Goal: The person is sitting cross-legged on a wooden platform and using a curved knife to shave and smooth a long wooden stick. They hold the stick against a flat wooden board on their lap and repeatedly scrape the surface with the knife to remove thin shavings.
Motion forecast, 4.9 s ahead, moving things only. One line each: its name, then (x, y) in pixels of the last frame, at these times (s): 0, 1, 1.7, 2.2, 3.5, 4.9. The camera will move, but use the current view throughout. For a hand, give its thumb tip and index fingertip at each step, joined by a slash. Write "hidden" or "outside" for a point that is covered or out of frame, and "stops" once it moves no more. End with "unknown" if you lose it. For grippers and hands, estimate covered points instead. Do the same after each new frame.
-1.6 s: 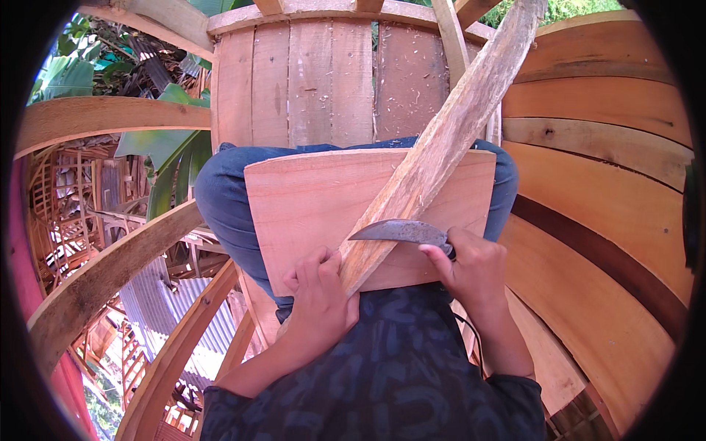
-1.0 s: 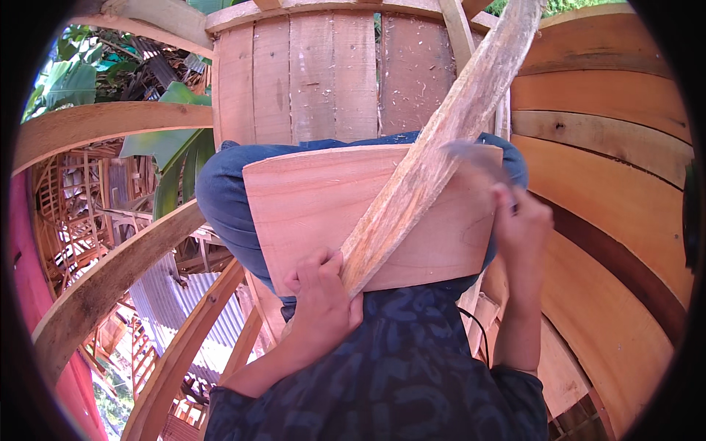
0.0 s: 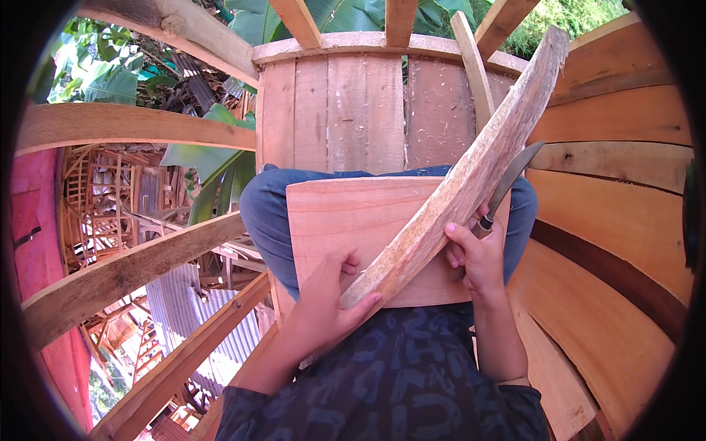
long wooden stick: (470, 183) (469, 159) (465, 161) (458, 165) (457, 172) (460, 181)
curved knife: (501, 192) (439, 257) (438, 246) (506, 201) (425, 252) (563, 195)
left hand: (380, 297)/(361, 264) (386, 301)/(378, 260) (390, 298)/(382, 257) (389, 296)/(380, 260) (390, 295)/(381, 253) (391, 303)/(379, 268)
right hand: (448, 223)/(457, 200) (437, 268)/(457, 273) (442, 256)/(468, 263) (488, 222)/(507, 238) (422, 264)/(459, 266) (546, 210)/(555, 236)

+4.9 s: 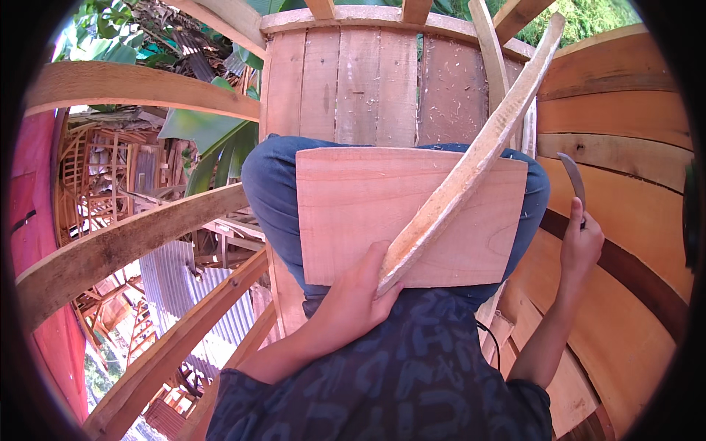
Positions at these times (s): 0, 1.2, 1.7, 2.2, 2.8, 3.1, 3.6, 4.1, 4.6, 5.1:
long wooden stick: (479, 158) (484, 156) (494, 160) (488, 166) (498, 163) (491, 158) (488, 154) (479, 154) (482, 150) (484, 149)
curved knife: (577, 183) (540, 203) (530, 191) (472, 231) (499, 217) (576, 185) (571, 173) (490, 195) (466, 235) (493, 203)
left hand: (402, 283)/(391, 245) (405, 281)/(394, 244) (403, 289)/(394, 250) (404, 291)/(395, 252) (407, 291)/(397, 253) (404, 290)/(394, 252) (402, 288)/(390, 251) (402, 286)/(390, 247) (395, 286)/(385, 249) (387, 286)/(384, 246)
right hand: (560, 196)/(566, 224) (532, 225)/(544, 245) (527, 210)/(544, 230) (475, 244)/(508, 252) (504, 219)/(533, 234) (566, 203)/(572, 232) (571, 190)/(572, 213) (501, 201)/(519, 216) (470, 249)/(491, 261) (496, 213)/(511, 226)

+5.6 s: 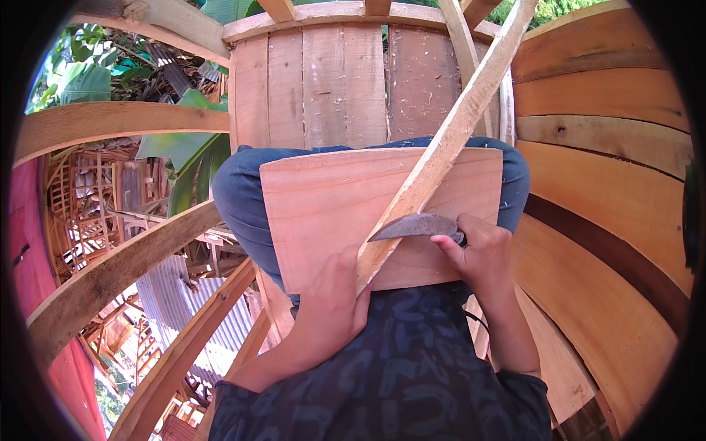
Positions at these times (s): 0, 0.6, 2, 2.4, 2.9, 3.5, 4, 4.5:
long wooden stick: (449, 143) (452, 140) (470, 135) (472, 133) (478, 136) (483, 142) (483, 140) (480, 136)
curved knife: (430, 226) (419, 233) (458, 221) (555, 146) (466, 198) (451, 224) (463, 212) (455, 214)
left hand: (367, 285)/(359, 246) (371, 281)/(362, 245) (373, 282)/(364, 248) (375, 281)/(366, 247) (373, 291)/(365, 254) (375, 289)/(374, 244) stops
right hand: (434, 232)/(469, 233) (424, 244)/(457, 244) (456, 232)/(484, 239) (552, 161)/(555, 196) (465, 211)/(472, 222) (452, 238)/(473, 245) (465, 216)/(492, 226) (455, 224)/(481, 233)

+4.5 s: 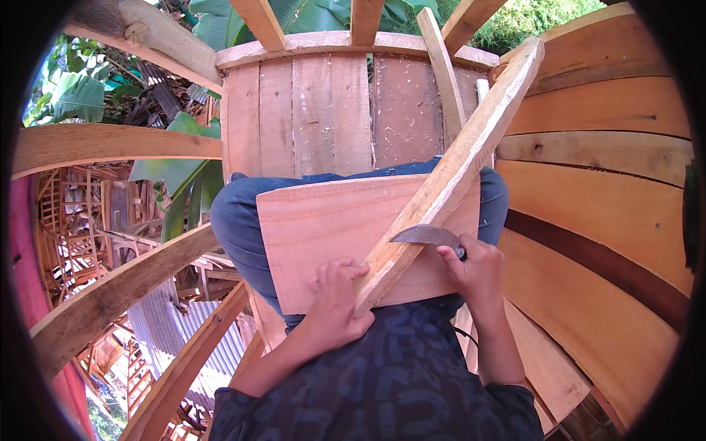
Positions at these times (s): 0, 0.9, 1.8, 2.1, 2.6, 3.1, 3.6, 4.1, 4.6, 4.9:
long wooden stick: (461, 163) (454, 149) (453, 158) (452, 156) (452, 157) (448, 156) (444, 158) stops
curved knife: (439, 237) (486, 175) (442, 229) (446, 225) (476, 214) (480, 180) (422, 237) (439, 219) (536, 170) (418, 234)
right hand: (440, 246)/(465, 253) (490, 188)/(499, 208) (437, 241)/(475, 244) (441, 236)/(479, 239) (483, 228)/(495, 238) (480, 199)/(501, 216) (419, 248)/(454, 252) (430, 230)/(470, 233) (526, 180)/(530, 212) (415, 246)/(452, 247)

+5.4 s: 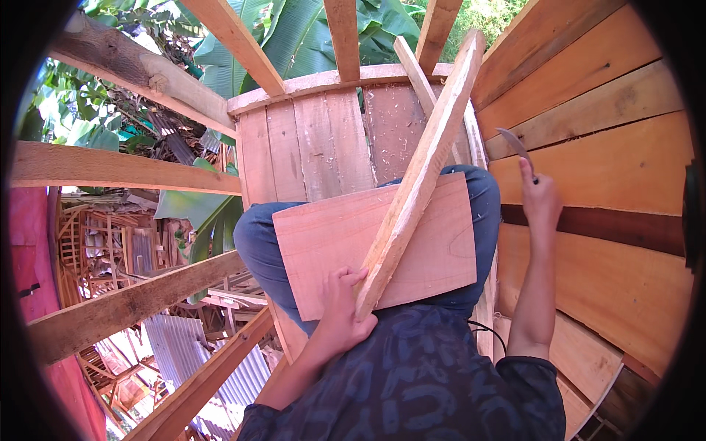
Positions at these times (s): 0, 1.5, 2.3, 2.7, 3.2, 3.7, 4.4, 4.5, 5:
curved knife: (521, 151) (436, 221) (439, 219) (439, 206) (437, 199) (461, 173) (438, 218) (476, 173) (450, 185)
left hand: (370, 315)/(363, 268) (376, 308)/(372, 263) (377, 307)/(374, 261) (380, 302)/(375, 255) (380, 300)/(373, 253) (376, 312)/(371, 269) (377, 305)/(372, 261) stops
right hand: (514, 162)/(526, 197) (427, 233)/(467, 234) (431, 230)/(470, 228) (429, 217)/(470, 216) (427, 210)/(467, 211) (457, 182)/(484, 205) (440, 222)/(473, 228) (471, 194)/(496, 210) (454, 195)/(478, 209)

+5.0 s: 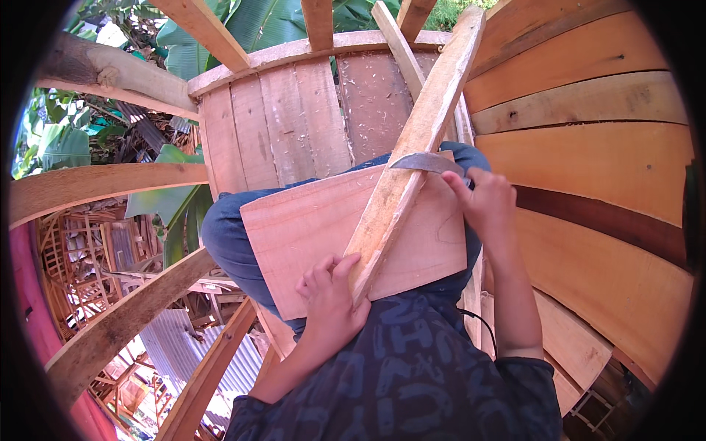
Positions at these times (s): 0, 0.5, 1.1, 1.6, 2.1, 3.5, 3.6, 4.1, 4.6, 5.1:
long wooden stick: (417, 146) (414, 140) (413, 136) (418, 134) (421, 130) (412, 133) (410, 132) (419, 133) (410, 124) (420, 118)
curved knife: (439, 165) (417, 202) (399, 209) (479, 119) (446, 149) (427, 180) (428, 173) (471, 144) (435, 146) (469, 90)
right hand: (444, 178)/(469, 191) (418, 211)/(450, 216) (408, 217)/(442, 218) (478, 136)/(494, 164) (444, 146)/(478, 163) (418, 190)/(459, 193) (417, 179)/(458, 182) (464, 149)/(487, 176) (425, 155)/(468, 162) (464, 108)/(490, 140)

